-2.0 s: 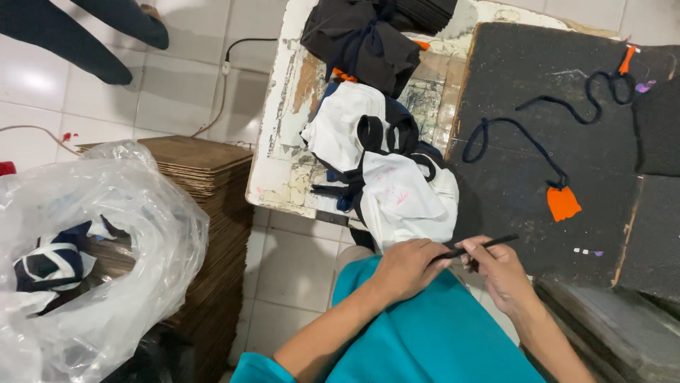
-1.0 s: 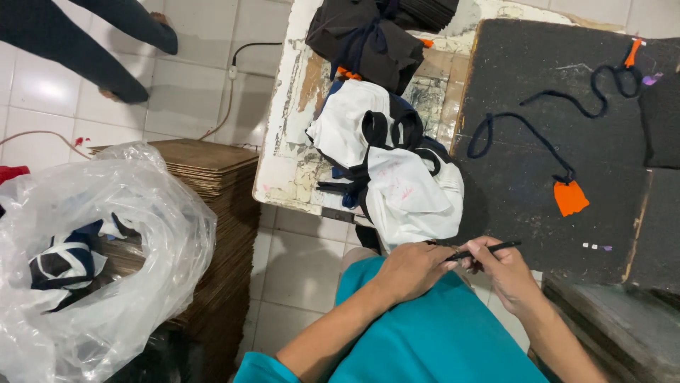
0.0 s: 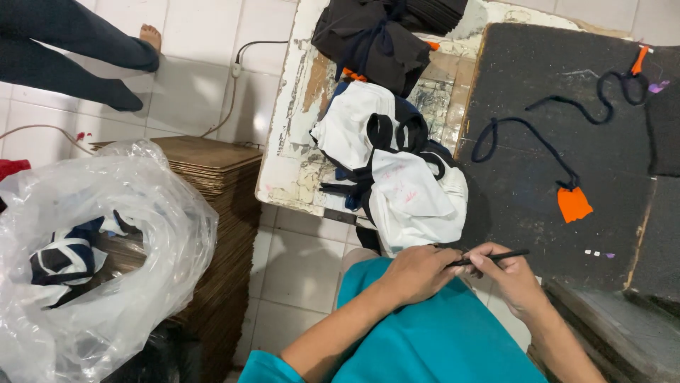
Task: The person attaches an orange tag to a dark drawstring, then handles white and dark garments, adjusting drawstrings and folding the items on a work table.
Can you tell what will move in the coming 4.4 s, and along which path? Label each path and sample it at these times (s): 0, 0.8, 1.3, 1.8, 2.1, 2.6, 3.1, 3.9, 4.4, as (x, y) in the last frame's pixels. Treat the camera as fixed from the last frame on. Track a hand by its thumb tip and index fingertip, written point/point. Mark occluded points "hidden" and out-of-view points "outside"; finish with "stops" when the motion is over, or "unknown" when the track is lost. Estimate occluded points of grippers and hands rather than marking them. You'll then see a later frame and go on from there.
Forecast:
black pen: (489, 257) (496, 263) (584, 279) outside (647, 238) (627, 224) (622, 221) (616, 220) (616, 223)
left hand: (461, 272)/(456, 265) (469, 275)/(463, 269) (548, 295)/(537, 289) (562, 292)/(557, 290) (554, 225)/(557, 221) (575, 203)/(584, 186) (570, 204)/(580, 185) (566, 206)/(570, 189) (569, 204)/(567, 189)
right hand: (474, 255)/(465, 262) (480, 262)/(471, 261) (564, 275)/(549, 278) outside (628, 225)/(620, 220) (599, 211)/(601, 209) (594, 205)/(593, 206) (589, 205)/(587, 204) (589, 208)/(588, 208)

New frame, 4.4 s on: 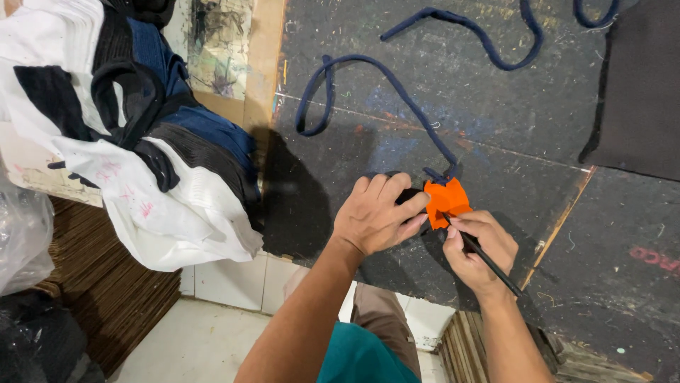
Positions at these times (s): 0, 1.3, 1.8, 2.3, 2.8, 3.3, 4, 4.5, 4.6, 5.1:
black pen: (481, 254) (471, 246) (476, 248) (477, 247) (490, 251) (486, 241) (493, 243) (502, 247) (512, 246) (507, 239)
left hand: (425, 215)/(428, 192) (423, 213)/(430, 192) (423, 213)/(429, 191) (424, 213)/(431, 190) (423, 214)/(430, 190) (423, 211)/(443, 188) stops
right hand: (454, 223)/(452, 223) (444, 216)/(442, 214) (449, 215)/(448, 213) (452, 213)/(451, 212) (461, 214)/(461, 214) (460, 210)/(457, 209) (467, 209)/(463, 209) (471, 211)/(470, 211) (488, 211)/(490, 208) (488, 210)/(488, 206)

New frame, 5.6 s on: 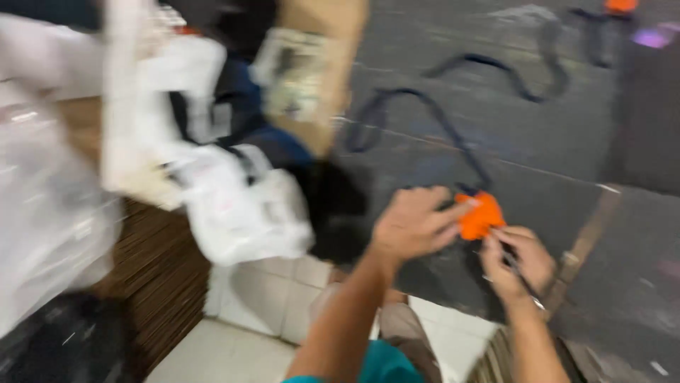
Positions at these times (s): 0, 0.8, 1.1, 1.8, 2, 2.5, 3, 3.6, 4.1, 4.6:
black pen: (516, 271) (507, 260) (509, 260) (508, 260) (510, 262) (562, 289) outside outside (222, 341) (168, 281)
left hand: (459, 229)/(471, 207) (457, 222)/(477, 199) (457, 222)/(477, 198) (459, 223)/(478, 199) (459, 223)/(479, 198) (418, 250)/(432, 224) outside outside (214, 343)/(186, 321) (151, 298)/(146, 262)
right hand: (489, 235)/(494, 233) (483, 233)/(481, 232) (487, 230)/(484, 228) (485, 233)/(484, 230) (481, 234)/(480, 233) (517, 271)/(518, 262) outside outside (220, 343)/(231, 333) (164, 279)/(182, 277)

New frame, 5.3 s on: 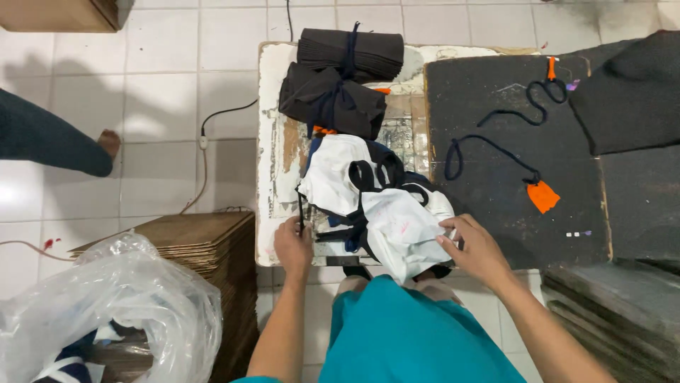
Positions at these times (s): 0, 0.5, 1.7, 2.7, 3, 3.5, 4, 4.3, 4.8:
black pen: (301, 213) (298, 218) (325, 208) (306, 220) (305, 218) (318, 204) stops
black fabric tie with white label: (372, 185) (377, 194) (385, 192) (392, 189) (387, 189) (386, 190) (403, 183) (408, 177) (427, 172)
left hand: (308, 226)/(299, 220) (302, 238)/(298, 232) (337, 228)/(333, 218) (310, 231)/(305, 230) (309, 233)/(302, 224) (332, 216)/(323, 213) (354, 213)/(358, 219) (392, 213)/(392, 208) (451, 248)/(459, 244)
right hand: (442, 243)/(443, 227) (458, 229)/(463, 234) (434, 209)/(435, 205) (521, 169)/(516, 171) (514, 179)/(509, 175) (495, 202)/(488, 199) (506, 178)/(490, 172) (490, 172)/(466, 162) (524, 130)/(508, 129)

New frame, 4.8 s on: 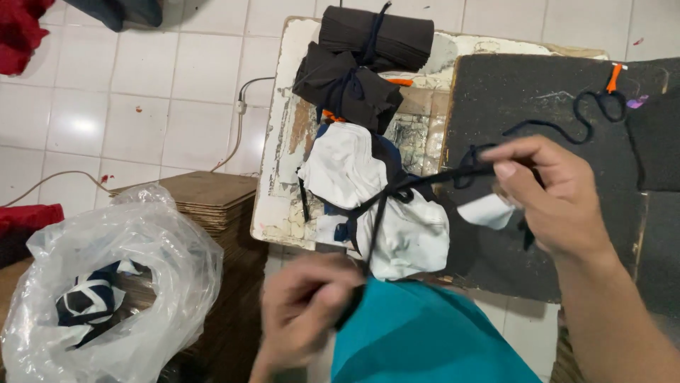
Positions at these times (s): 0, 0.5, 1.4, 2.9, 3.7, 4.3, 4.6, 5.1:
black fabric tie with white label: (395, 188) (378, 192) (401, 175) (456, 135) (478, 115) stops
left hand: (338, 288)/(359, 284) outside (348, 218)/(330, 181) (271, 344)/(255, 352) (379, 221)/(354, 194) (350, 171)/(335, 147) (359, 157)/(343, 131) (392, 203)/(376, 169)
right hand: (502, 163)/(487, 159) (401, 211)/(398, 202) (475, 137)/(478, 102) (386, 251)/(367, 243) (394, 194)/(392, 167) (395, 192)/(393, 166) (399, 196)/(396, 170) (418, 203)/(418, 177)

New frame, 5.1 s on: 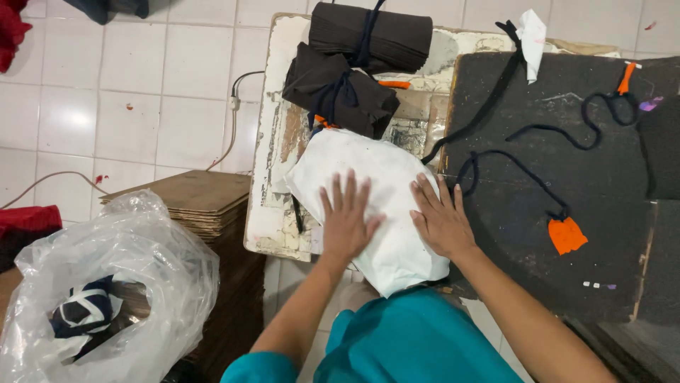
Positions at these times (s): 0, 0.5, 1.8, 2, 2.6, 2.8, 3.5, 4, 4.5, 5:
stack of white and dark fabric pieces: (372, 207) (362, 212) (361, 219) (359, 217) (375, 206) (375, 203) (372, 206) (317, 242) stops
navy fabric strip: hidden hidden hidden hidden (329, 244) (326, 242) (288, 283) (258, 300) (291, 287) (319, 285)
left hand: (385, 214)/(368, 178) (364, 279)/(347, 258) (319, 215)/(305, 218) (306, 209)/(306, 212) (315, 234)/(315, 224) (315, 239)/(317, 240) (263, 268)/(265, 268) (235, 299)/(232, 279) (226, 296)/(221, 285) (243, 297)/(240, 280)
right hand: (412, 213)/(412, 185) (392, 261)/(400, 227) (415, 250)/(434, 236) (410, 251)/(433, 233) (421, 239)/(436, 209) (421, 239)/(437, 210) (417, 242)/(433, 213) (281, 329)/(261, 301) (332, 270)/(337, 287) (346, 292)/(342, 297)

